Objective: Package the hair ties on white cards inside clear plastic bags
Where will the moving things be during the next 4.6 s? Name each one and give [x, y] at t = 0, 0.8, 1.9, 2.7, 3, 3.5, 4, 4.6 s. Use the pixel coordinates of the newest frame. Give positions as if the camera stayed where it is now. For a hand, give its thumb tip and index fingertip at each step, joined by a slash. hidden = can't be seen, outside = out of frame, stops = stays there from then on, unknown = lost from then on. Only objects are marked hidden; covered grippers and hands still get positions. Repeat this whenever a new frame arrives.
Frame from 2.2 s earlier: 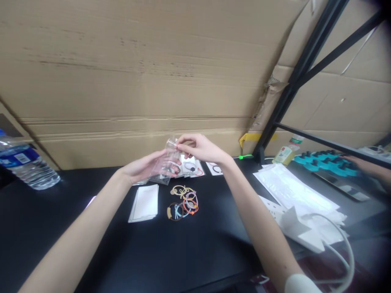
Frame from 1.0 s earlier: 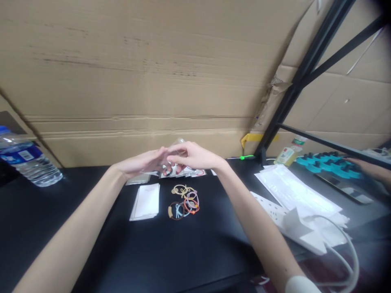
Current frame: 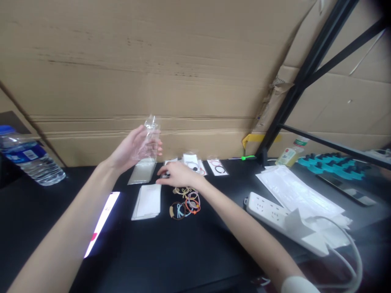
clear plastic bag: [148, 141] [155, 142] [163, 156] [166, 159] [169, 155] [167, 152] [166, 154] [163, 150]
white card: [148, 201] [156, 190] [186, 130] [184, 136] [175, 143] [168, 153] [165, 155] [162, 152]
left hand: [145, 126]/[161, 135] [149, 125]/[168, 135] [165, 139]/[180, 150] [167, 140]/[185, 154] [165, 139]/[185, 151] [166, 137]/[183, 147] [165, 135]/[183, 153] [158, 131]/[177, 150]
right hand: [156, 183]/[157, 178] [162, 173]/[162, 173] [201, 124]/[200, 124] [199, 127]/[195, 126] [189, 133]/[189, 133] [181, 139]/[182, 139] [179, 145]/[176, 141] [184, 138]/[184, 139]

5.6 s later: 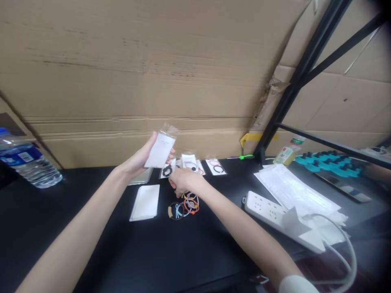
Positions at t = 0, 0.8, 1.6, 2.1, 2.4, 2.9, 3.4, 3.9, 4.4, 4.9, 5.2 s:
clear plastic bag: [161, 149] [164, 154] [172, 164] [182, 166] [182, 166] [184, 166] [182, 166] [182, 167] [181, 167] [180, 164] [179, 160]
white card: [159, 151] [163, 156] [172, 165] [182, 167] [182, 167] [183, 168] [182, 168] [182, 169] [180, 169] [180, 165] [179, 162]
beige hair tie with charm: [177, 191] [186, 142] [183, 157] [183, 157] [183, 158] [185, 173] [184, 174] [185, 175] [183, 175] [179, 172] [180, 168]
left hand: [156, 132]/[174, 148] [164, 139]/[178, 155] [173, 146]/[189, 162] [175, 146]/[197, 160] [176, 146]/[197, 159] [177, 147]/[197, 158] [175, 145]/[196, 155] [180, 147]/[200, 156] [180, 144]/[198, 161] [180, 146]/[193, 155] [179, 144]/[186, 152]
right hand: [181, 199]/[176, 190] [187, 139]/[189, 137] [184, 148]/[182, 148] [187, 147]/[187, 147] [190, 148]/[188, 146] [187, 143]/[183, 148] [182, 152]/[184, 153] [181, 162]/[186, 161] [178, 165]/[184, 162] [184, 143]/[184, 142] [190, 144]/[191, 134]

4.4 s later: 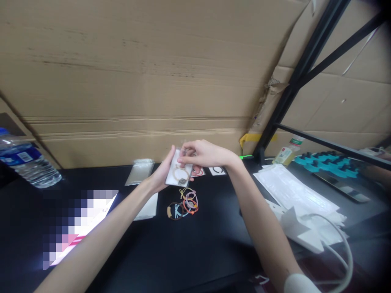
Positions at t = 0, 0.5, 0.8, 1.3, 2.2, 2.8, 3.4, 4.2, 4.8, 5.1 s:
clear plastic bag: [180, 168] [178, 164] [177, 161] [172, 159] [176, 157] [170, 154] [166, 152] [177, 153] [181, 163] [180, 164]
white card: [179, 169] [178, 165] [177, 162] [172, 160] [176, 158] [170, 155] [166, 153] [177, 154] [181, 163] [180, 164]
beige hair tie with charm: [181, 175] [177, 172] [178, 168] [173, 165] [178, 162] [172, 159] [167, 156] [178, 157] [181, 166] [180, 167]
left hand: [178, 145]/[196, 161] [179, 147]/[192, 155] [178, 144]/[185, 152] [174, 144]/[170, 143] [173, 145]/[172, 145] [168, 142]/[168, 138] [161, 143]/[162, 140] [170, 153]/[169, 147] [146, 168]/[138, 160] [146, 177]/[139, 164]
right hand: [176, 165]/[183, 162] [183, 144]/[182, 142] [188, 144]/[190, 134] [185, 145]/[185, 143] [187, 142]/[181, 144] [178, 142]/[175, 145] [179, 153]/[178, 149] [185, 155]/[183, 154] [187, 164]/[185, 161] [186, 165]/[185, 162]

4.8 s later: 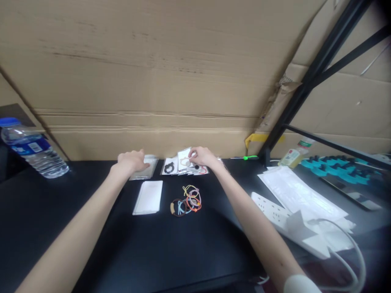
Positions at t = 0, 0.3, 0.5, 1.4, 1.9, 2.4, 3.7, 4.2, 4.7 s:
clear plastic bag: [145, 168] [145, 168] [145, 167] [151, 153] [168, 152] [169, 158] [173, 161] [170, 161] [168, 159]
left hand: [150, 164]/[143, 155] [151, 172]/[144, 159] [151, 176]/[143, 161] [149, 159]/[151, 156] [169, 161]/[178, 145] [172, 165]/[180, 146] [175, 143]/[191, 154] [177, 145]/[188, 159] [179, 147]/[179, 161]
right hand: [192, 161]/[189, 159] [191, 162]/[190, 159] [189, 162]/[189, 157] [179, 156]/[178, 156] [178, 149]/[174, 145] [181, 146]/[179, 147] [176, 158]/[175, 161] [172, 158]/[169, 164] [175, 163]/[169, 166]

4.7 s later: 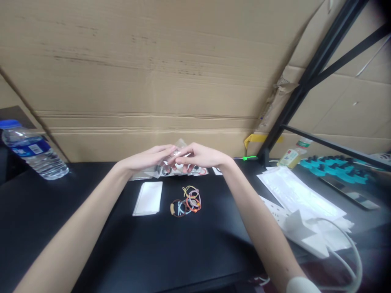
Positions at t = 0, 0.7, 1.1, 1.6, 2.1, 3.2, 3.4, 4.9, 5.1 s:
clear plastic bag: [167, 160] [164, 155] [164, 153] [165, 153] [157, 141] [158, 142] [158, 142] [164, 153] [165, 154]
white card: [148, 198] [148, 198] [148, 198] [148, 198] [148, 198] [148, 198] [150, 198] [189, 121] [189, 127]
left hand: [178, 148]/[178, 162] [173, 145]/[176, 153] [171, 142]/[174, 149] [172, 141]/[177, 149] [159, 127]/[166, 136] [157, 122]/[170, 136] [158, 122]/[170, 137] [167, 131]/[182, 143] [168, 131]/[184, 142]
right hand: [175, 163]/[169, 167] [173, 148]/[172, 149] [172, 147]/[173, 148] [173, 145]/[173, 147] [160, 175]/[162, 171] [156, 196]/[158, 180] [156, 195]/[158, 181] [199, 122]/[202, 118] [200, 128]/[199, 120]

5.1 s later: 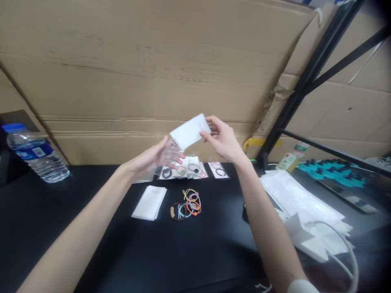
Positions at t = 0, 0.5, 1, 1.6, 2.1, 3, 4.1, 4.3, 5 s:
clear plastic bag: [166, 157] [169, 160] [172, 164] [172, 162] [170, 160] [169, 157] [168, 151] [165, 147] [169, 151]
white card: [190, 132] [195, 133] [196, 135] [189, 138] [176, 151] [169, 160] [168, 153] [166, 150] [170, 155]
pale pink hair tie: [194, 198] [194, 198] [194, 198] [194, 198] [194, 198] [194, 198] [194, 198] [194, 198] [191, 190]
left hand: [170, 135]/[185, 146] [173, 138]/[189, 150] [175, 142]/[191, 154] [171, 139]/[189, 152] [170, 139]/[188, 144] [171, 139]/[185, 150] [168, 138]/[178, 141] [164, 135]/[177, 138] [168, 138]/[181, 142]
right hand: [200, 132]/[200, 124] [206, 132]/[202, 119] [205, 131]/[200, 120] [196, 136]/[199, 128] [188, 141]/[189, 139] [180, 150]/[180, 152] [194, 158]/[193, 155] [198, 179]/[194, 175] [191, 184]/[189, 182]

